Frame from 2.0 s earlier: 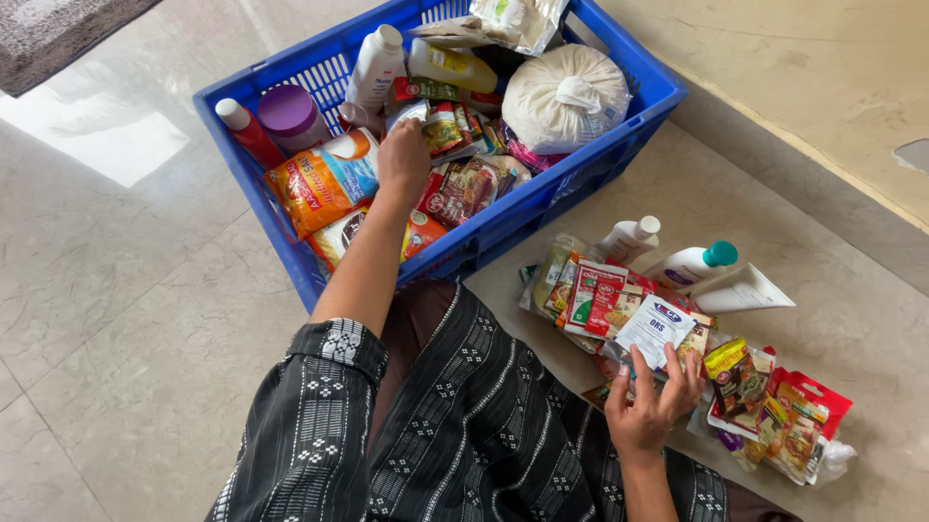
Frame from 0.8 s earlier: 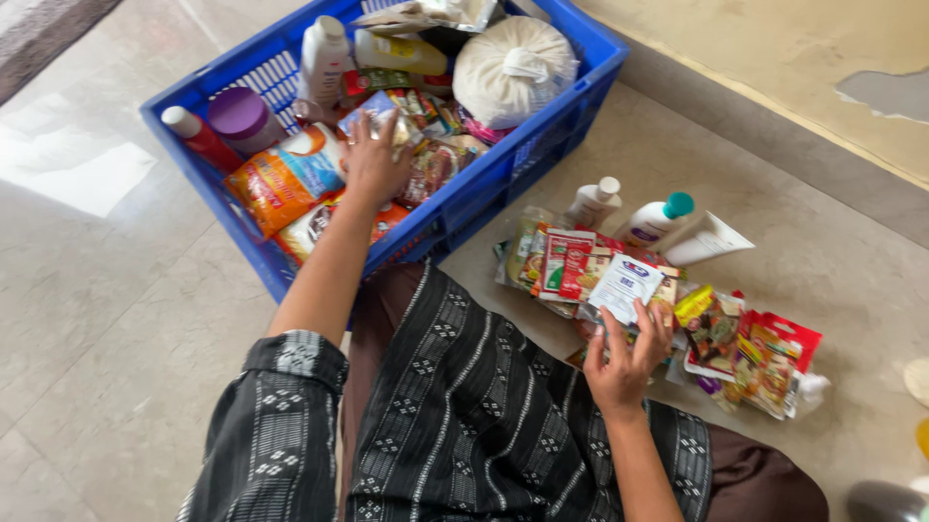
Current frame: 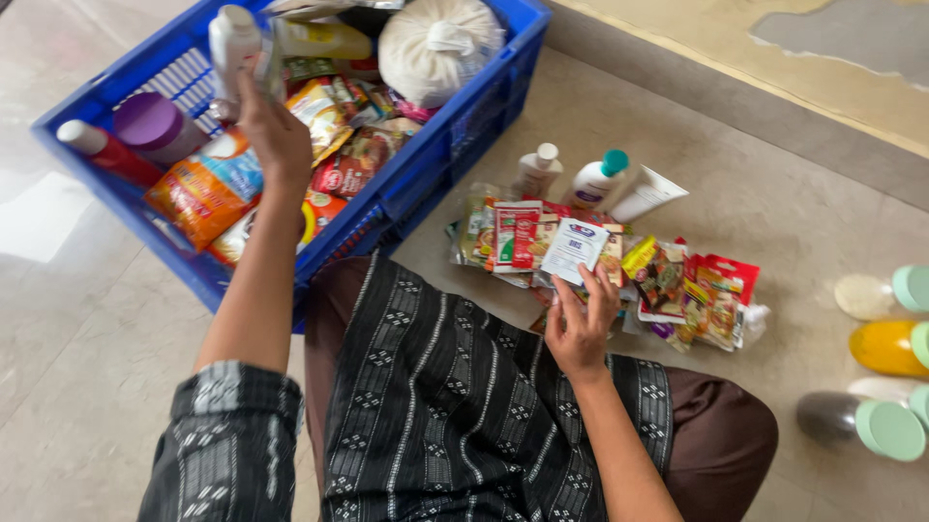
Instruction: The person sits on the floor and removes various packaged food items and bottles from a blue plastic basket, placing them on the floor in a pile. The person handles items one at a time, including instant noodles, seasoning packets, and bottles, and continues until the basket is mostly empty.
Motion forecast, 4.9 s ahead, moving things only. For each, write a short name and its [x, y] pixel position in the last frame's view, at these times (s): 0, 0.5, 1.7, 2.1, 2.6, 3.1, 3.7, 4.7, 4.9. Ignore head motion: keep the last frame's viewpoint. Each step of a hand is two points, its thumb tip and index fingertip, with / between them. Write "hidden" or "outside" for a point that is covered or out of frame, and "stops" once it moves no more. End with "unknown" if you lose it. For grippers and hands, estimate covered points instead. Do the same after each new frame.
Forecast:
light blue seasoning packet: [270, 65] [520, 163] [651, 267] [642, 267] stops
left hand: [273, 95]/[254, 54] [503, 200]/[504, 165] [578, 289]/[598, 255] [581, 314]/[611, 288] [577, 312]/[613, 283] [578, 310]/[613, 283] [576, 321]/[598, 305] [344, 138]/[322, 107] [350, 154]/[312, 117]
right hand: [557, 301]/[555, 280] [643, 308]/[660, 290] [658, 301]/[672, 280] [631, 297]/[648, 279] [619, 288]/[641, 262] [619, 288]/[642, 262] [621, 289]/[648, 264] [572, 307]/[583, 282] [560, 309]/[568, 286]

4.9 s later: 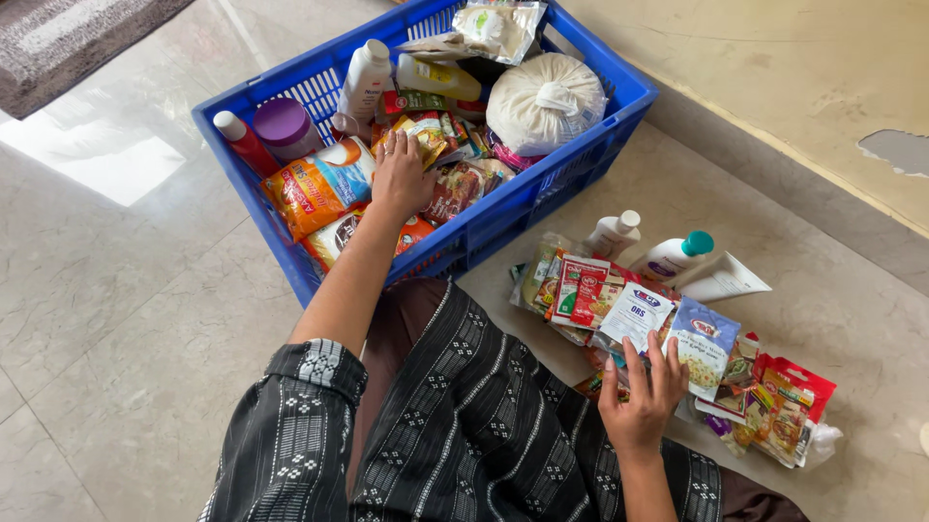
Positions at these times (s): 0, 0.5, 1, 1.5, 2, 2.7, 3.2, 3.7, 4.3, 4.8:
yellow Telo seasoning packet: [412, 142] [417, 108] [631, 208] [673, 322] [668, 317] [667, 316] [661, 307] stops
left hand: [435, 173]/[409, 134] [407, 128]/[402, 93] [573, 254]/[598, 219] [628, 352]/[675, 327] [617, 360]/[649, 329] [621, 367]/[651, 328] [623, 367]/[655, 327] [561, 255]/[579, 218] [421, 159]/[422, 143] [403, 148]/[404, 116]
right hand: [611, 363]/[624, 341] [624, 363]/[640, 340] [717, 368]/[742, 351] [661, 370]/[686, 336] [644, 365]/[664, 336] [641, 362]/[660, 331] [641, 360]/[666, 331] [624, 360]/[639, 337] [595, 366]/[600, 343] [591, 361]/[596, 339]

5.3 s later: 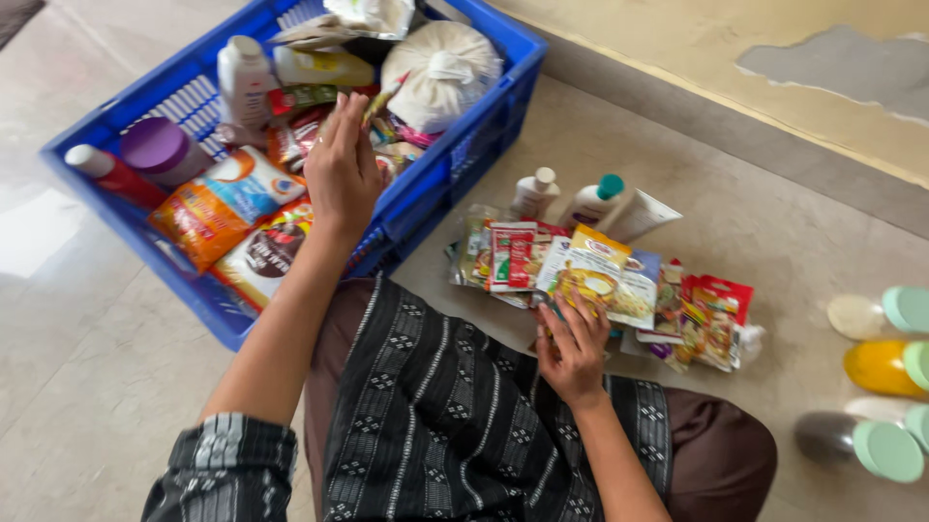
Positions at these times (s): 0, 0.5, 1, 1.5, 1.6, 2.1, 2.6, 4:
red and green seasoning packet: [377, 106] [628, 276] [656, 281] [652, 286] [651, 285] [640, 284] stops
left hand: [359, 128]/[359, 100] [584, 303]/[615, 266] [587, 308]/[603, 268] [610, 303]/[609, 281] [609, 301]/[605, 278] [601, 314]/[608, 279] [600, 315]/[618, 276] [542, 299]/[564, 252]
right hand: [542, 327]/[543, 306] [656, 317]/[642, 297] [658, 307]/[659, 289] [653, 308]/[661, 288] [650, 309]/[670, 284] [645, 303]/[666, 284] [614, 303]/[630, 272] [554, 318]/[572, 280]

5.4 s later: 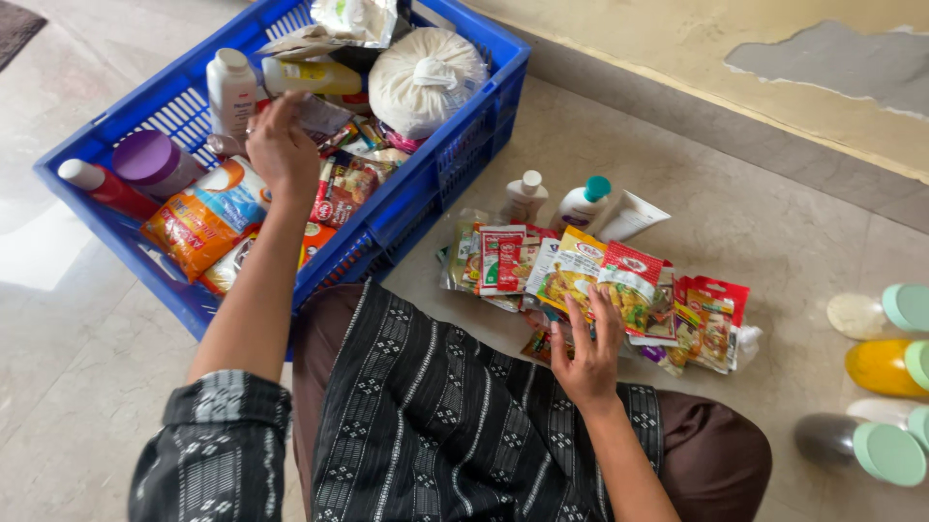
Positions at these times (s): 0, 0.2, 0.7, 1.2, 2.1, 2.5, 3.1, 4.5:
maroon mutton masala packet: [316, 116] [358, 92] [563, 239] [663, 297] [620, 263] [636, 276] [677, 295] [702, 321]
left hand: [285, 122]/[301, 90] [311, 104]/[331, 62] [547, 266]/[580, 238] [609, 352]/[644, 311] [614, 298]/[603, 281] [647, 328]/[640, 303] [609, 339]/[639, 300] [549, 304]/[569, 262]
right hand: [555, 324]/[568, 295] [555, 323]/[568, 295] [622, 324]/[617, 291] [665, 321]/[675, 299] [616, 330]/[636, 296] [639, 326]/[667, 300] [682, 329]/[701, 299] [592, 323]/[597, 296]

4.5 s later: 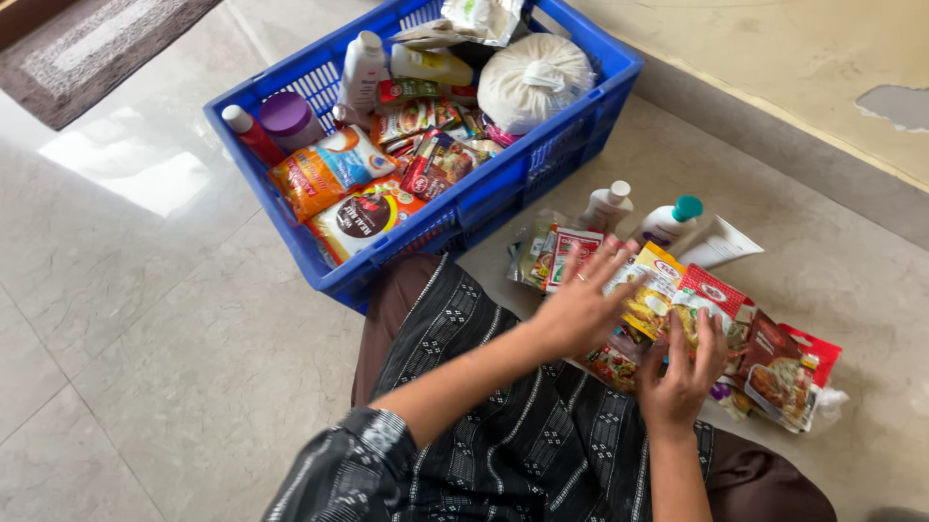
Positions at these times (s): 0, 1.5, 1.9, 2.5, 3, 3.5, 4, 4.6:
red-brown MTR puliogare packet: [438, 165] [470, 138] [613, 302] [706, 318] [724, 320] stops
left hand: [621, 311]/[651, 272] [428, 125]/[427, 126] [601, 269]/[598, 268] [597, 278]/[602, 270] [603, 292]/[613, 279] [609, 315]/[636, 296] stops
right hand: [664, 340]/[675, 313] [637, 337]/[643, 313] [612, 342]/[623, 316] [706, 342]/[710, 313] [706, 354]/[721, 316] [680, 335]/[699, 306] [673, 333]/[699, 305] [669, 333]/[699, 306]

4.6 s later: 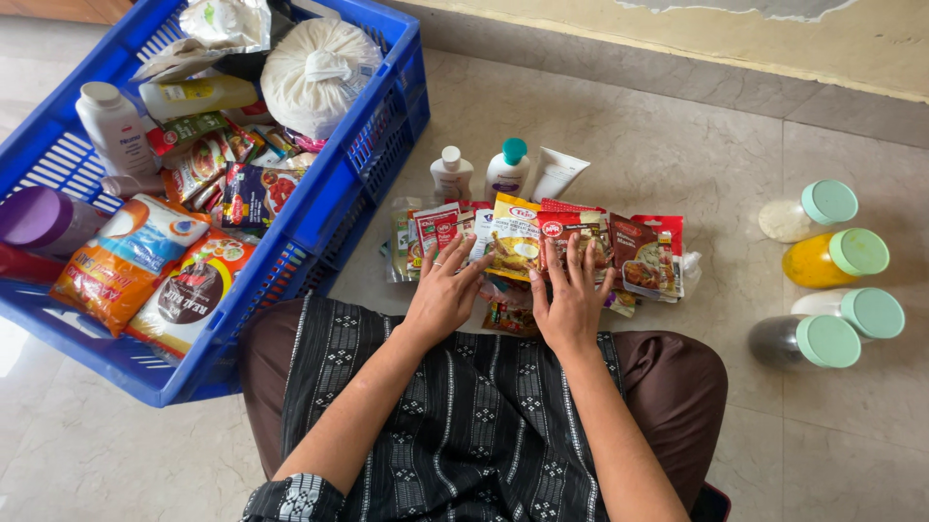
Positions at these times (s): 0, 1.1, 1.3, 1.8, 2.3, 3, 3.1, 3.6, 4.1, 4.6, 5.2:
navy blue masala packet: [260, 196] [260, 196] [267, 195] [272, 192] [188, 137] [438, 231] [441, 230] [445, 232] [431, 237] stops
left hand: [478, 280]/[491, 254] [255, 179]/[209, 146] [277, 194]/[213, 170] [254, 200]/[231, 174] [197, 149]/[177, 141] [431, 212]/[401, 176] [435, 217]/[401, 175] [463, 241]/[455, 202] [468, 233]/[455, 189] [349, 195]/[327, 151] [283, 214]/[230, 182]
right hand: [534, 273]/[548, 239] [489, 312]/[493, 276] [488, 312]/[493, 276] [482, 315]/[489, 278] [477, 312]/[482, 277] [478, 312]/[482, 279] [480, 311]/[483, 278] [480, 313]/[483, 281] [479, 312]/[482, 280] [465, 315]/[469, 279] [465, 313]/[464, 284]

